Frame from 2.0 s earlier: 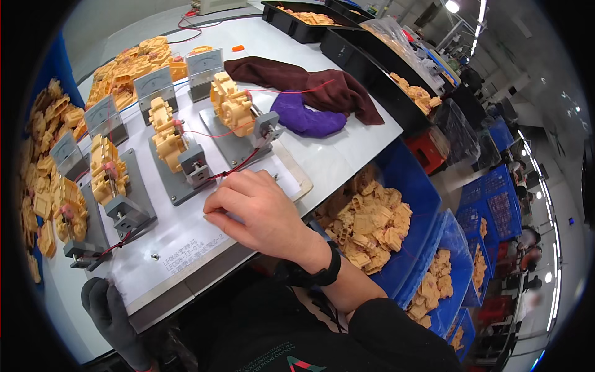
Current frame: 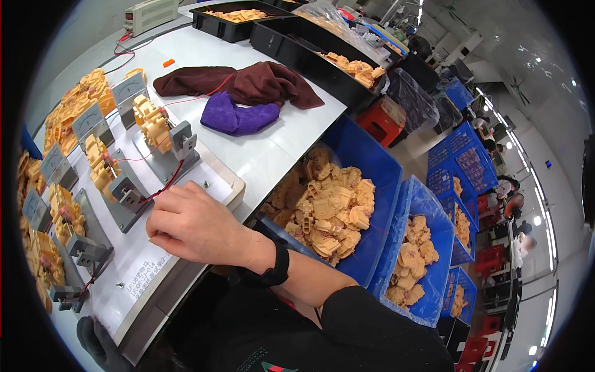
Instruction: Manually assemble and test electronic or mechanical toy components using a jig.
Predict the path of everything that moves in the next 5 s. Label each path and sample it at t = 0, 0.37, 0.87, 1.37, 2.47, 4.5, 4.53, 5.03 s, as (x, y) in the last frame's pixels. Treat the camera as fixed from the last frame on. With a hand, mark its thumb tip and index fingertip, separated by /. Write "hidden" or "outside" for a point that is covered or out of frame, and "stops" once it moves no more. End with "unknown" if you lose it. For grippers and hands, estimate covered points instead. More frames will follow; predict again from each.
left hand: (93, 322)/(88, 315) (94, 325)/(89, 317) (94, 325)/(89, 316) (94, 327)/(89, 316) (94, 325)/(88, 316) (89, 320)/(85, 317) (89, 323)/(86, 320) (114, 334)/(107, 331)

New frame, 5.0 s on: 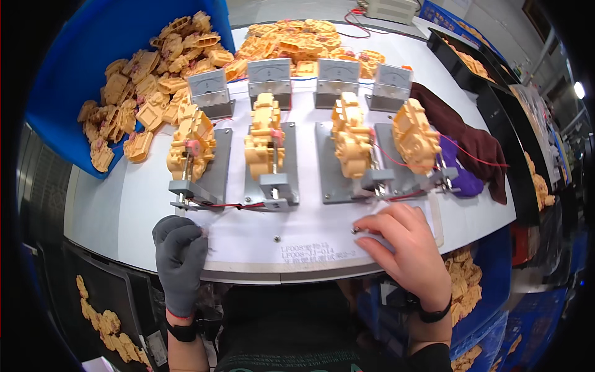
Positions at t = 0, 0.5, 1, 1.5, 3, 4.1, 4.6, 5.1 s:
left hand: (202, 244)/(197, 236) (207, 256)/(202, 245) (209, 254)/(202, 245) unknown
right hand: (365, 243)/(365, 228) (367, 240)/(369, 229) (367, 240)/(366, 228) (368, 237)/(367, 228) (428, 221)/(426, 217) (421, 225)/(428, 220) (350, 264)/(355, 250) (297, 240)/(297, 230)

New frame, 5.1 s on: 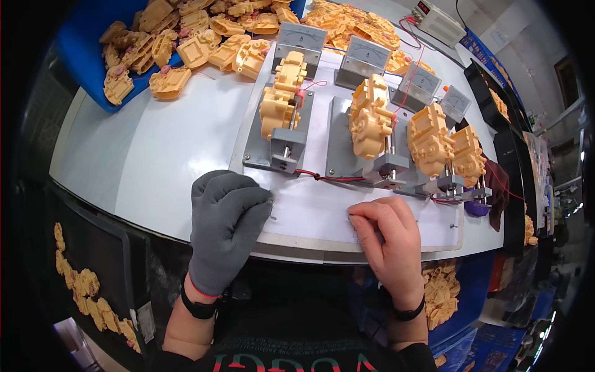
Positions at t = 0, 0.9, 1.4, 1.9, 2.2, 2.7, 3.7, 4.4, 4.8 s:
left hand: (263, 206)/(264, 198) (261, 210)/(261, 200) (257, 208)/(259, 197) (237, 228)/(237, 215) (239, 220)/(240, 210) (237, 219)/(242, 209) (246, 224)/(251, 212) (265, 216)/(268, 204) (281, 76)/(255, 54)
right hand: (354, 221)/(359, 211) (455, 224)/(455, 222) (356, 238)/(363, 229) (332, 234)/(341, 218) (334, 232)/(345, 218) (332, 236)/(340, 222) (329, 237)/(337, 218) (329, 244)/(339, 227) (261, 217)/(274, 155)

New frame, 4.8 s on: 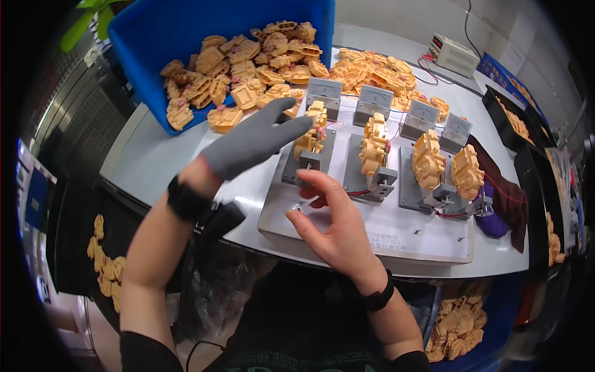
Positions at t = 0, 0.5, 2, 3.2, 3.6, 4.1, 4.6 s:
yellow plastic toy gearbox: (311, 130) (269, 64) hidden hidden hidden hidden hidden
yellow plastic toy gearbox: (374, 144) (374, 144) (374, 144) (374, 144) (374, 144) (374, 144) (370, 157)
left hand: (308, 120)/(291, 104) (278, 88)/(264, 51) (267, 236)/(268, 221) (274, 230)/(279, 215) (279, 231)/(280, 217) (285, 230)/(294, 216) (357, 158)/(389, 137)
right hand: (290, 218)/(302, 174) (314, 222)/(323, 173) (351, 234)/(358, 226) (351, 235)/(359, 230) (349, 235)/(356, 230) (357, 234)/(364, 228) (369, 217)/(390, 195)

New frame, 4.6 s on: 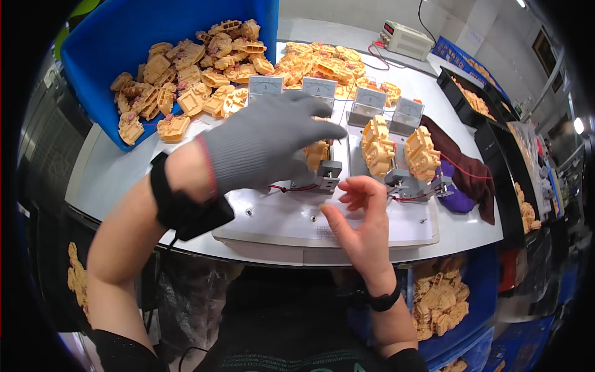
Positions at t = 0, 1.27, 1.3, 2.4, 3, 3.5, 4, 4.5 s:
yellow plastic toy gearbox: (317, 149) (352, 259) (383, 261) hidden hidden hidden hidden hidden
left hand: (303, 152)/(334, 127) (312, 274)/(323, 236) (311, 270)/(324, 233) (290, 245)/(299, 235) (294, 258)/(294, 255) (294, 261)/(295, 259) (290, 254)/(295, 255) (265, 244)/(273, 238)
right hand: (323, 209)/(342, 186) (366, 288)/(380, 256) (381, 285)/(397, 256) (418, 249)/(421, 236) (373, 232)/(377, 223) (373, 233)/(377, 222) (375, 234)/(378, 226) (364, 228)/(371, 219)

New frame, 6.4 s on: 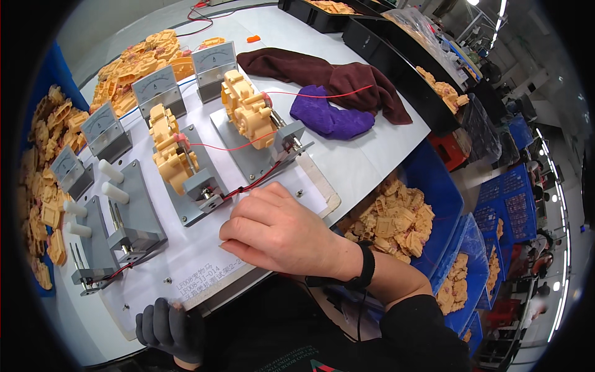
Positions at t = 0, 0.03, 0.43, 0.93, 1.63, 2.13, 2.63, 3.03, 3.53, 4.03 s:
left hand: (171, 309)/(171, 304) (171, 309)/(170, 304) (171, 309)/(171, 304) (179, 305)/(178, 306) (185, 308)/(184, 307) stops
right hand: (232, 246)/(231, 237) (232, 246)/(231, 237) (231, 245)/(237, 237) (240, 242)/(234, 237) (243, 240)/(237, 236) stops

